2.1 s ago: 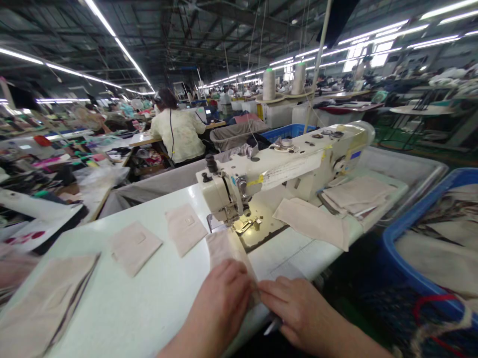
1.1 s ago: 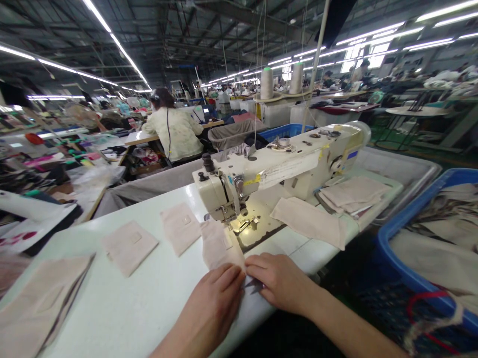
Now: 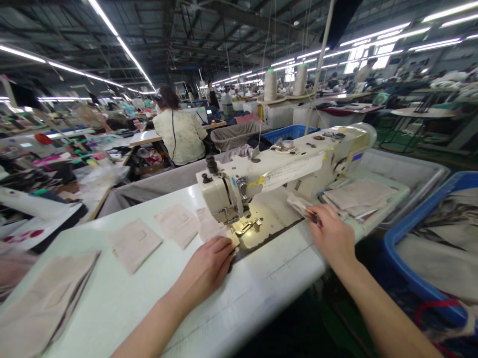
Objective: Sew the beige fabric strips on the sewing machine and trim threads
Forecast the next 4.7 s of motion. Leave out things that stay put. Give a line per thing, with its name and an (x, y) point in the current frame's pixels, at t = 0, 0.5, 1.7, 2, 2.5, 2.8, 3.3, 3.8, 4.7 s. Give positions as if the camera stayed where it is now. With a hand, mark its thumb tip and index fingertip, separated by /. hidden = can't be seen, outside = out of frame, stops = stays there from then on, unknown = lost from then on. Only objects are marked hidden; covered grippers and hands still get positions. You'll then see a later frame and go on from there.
beige fabric strip: (212, 230) (205, 217) (194, 223) (184, 244) stops
beige fabric strip: (302, 207) (339, 204) (355, 198) (296, 250) (282, 349) (272, 281) (241, 293) (238, 287) (233, 282)
thread snips: (313, 217) (374, 222) (401, 215) (338, 247) (304, 269) (338, 246) (291, 306) (280, 322) (268, 319)
left hand: (232, 256)/(240, 253) (228, 243)/(236, 239) (209, 253)/(213, 242) (231, 268)/(233, 248) (276, 295)/(265, 315) (233, 263)/(230, 275) (229, 238)/(233, 243) (224, 235)/(227, 240) (224, 230)/(223, 237)
right hand: (311, 215)/(307, 212) (361, 210)/(358, 205) (374, 200)/(375, 202) (314, 243)/(308, 244) (277, 269)/(279, 276) (309, 240)/(306, 243) (275, 303)/(273, 308) (278, 310)/(268, 314) (269, 320)/(261, 311)

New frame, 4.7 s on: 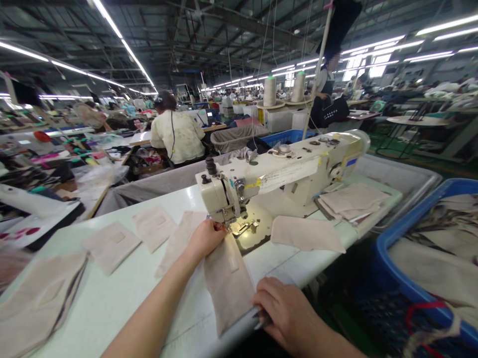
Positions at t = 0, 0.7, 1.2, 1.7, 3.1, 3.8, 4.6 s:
beige fabric strip: (229, 281) (227, 266) (225, 260) (221, 248) (205, 219) (200, 214) (190, 226)
beige fabric strip: (307, 234) (307, 234) (307, 234) (307, 234) (308, 231) (310, 221) outside
thread snips: (262, 319) (266, 333) (258, 305) (251, 288) (291, 244) (344, 229) (299, 298)
left hand: (222, 231)/(220, 238) (241, 325)/(257, 308) (234, 310)/(253, 295) (233, 291)/(248, 279) (223, 244)/(232, 240) (222, 240)/(230, 235) (250, 308)/(250, 316)
right hand: (264, 320)/(256, 311) (272, 318)/(252, 306) (262, 304)/(248, 294) (254, 284)/(242, 279) (290, 244)/(288, 247) (325, 219)/(326, 215) (275, 308)/(270, 298)

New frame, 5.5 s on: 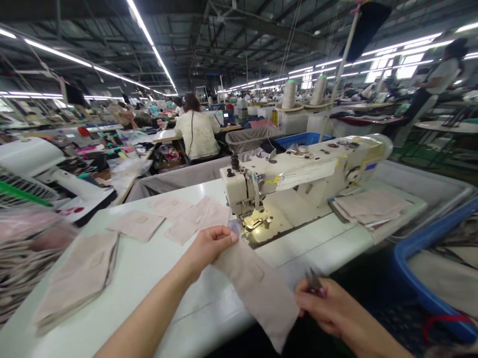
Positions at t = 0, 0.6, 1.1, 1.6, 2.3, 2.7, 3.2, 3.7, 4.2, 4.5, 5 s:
beige fabric strip: (258, 288) (250, 276) (246, 270) (245, 269) (242, 251) (241, 249) (237, 238) (232, 228) (228, 220) (225, 212) (220, 206)
thread snips: (314, 283) (289, 305) (274, 301) (272, 299) (279, 319) (274, 307) (265, 281) (259, 262) (252, 248) stops
left hand: (239, 237)/(235, 243) (237, 229)/(238, 234) (236, 223)/(234, 230) (236, 223)/(234, 230) (254, 294)/(266, 293) (249, 297)/(264, 285) (249, 275)/(259, 270) (247, 259)/(256, 255) (243, 246)/(247, 247) (240, 239)/(246, 238) (237, 232)/(244, 230)
right hand: (294, 288)/(300, 308) (290, 298)/(276, 299) (276, 301)/(270, 299) (274, 300)/(271, 300) (287, 315)/(262, 289) (282, 306)/(259, 282) (269, 281)/(255, 267) (264, 261)/(254, 255) (257, 248)/(249, 242) stops

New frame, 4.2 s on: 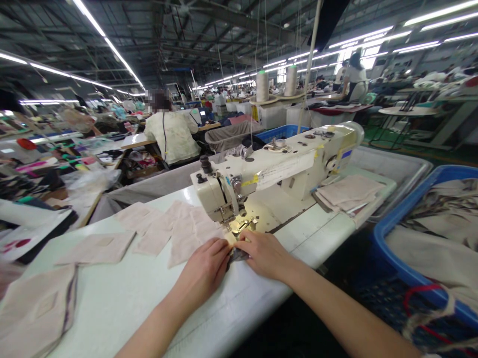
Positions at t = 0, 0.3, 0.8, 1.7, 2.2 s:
beige fabric strip: (183, 240) (183, 240) (183, 240) (183, 240) (160, 251)
beige fabric strip: (208, 231) (205, 222) (199, 216) (201, 250) (203, 265)
thread snips: (240, 256) (238, 254) (240, 254) (268, 248) (270, 247)
left hand: (229, 256)/(234, 255) (225, 249)/(232, 246) (222, 241)/(229, 237) (213, 285)/(214, 265) (190, 256)/(189, 257)
right hand: (245, 254)/(236, 249) (244, 252)/(235, 247) (246, 253)/(236, 248) (266, 246)/(259, 244) (267, 246)/(262, 245)

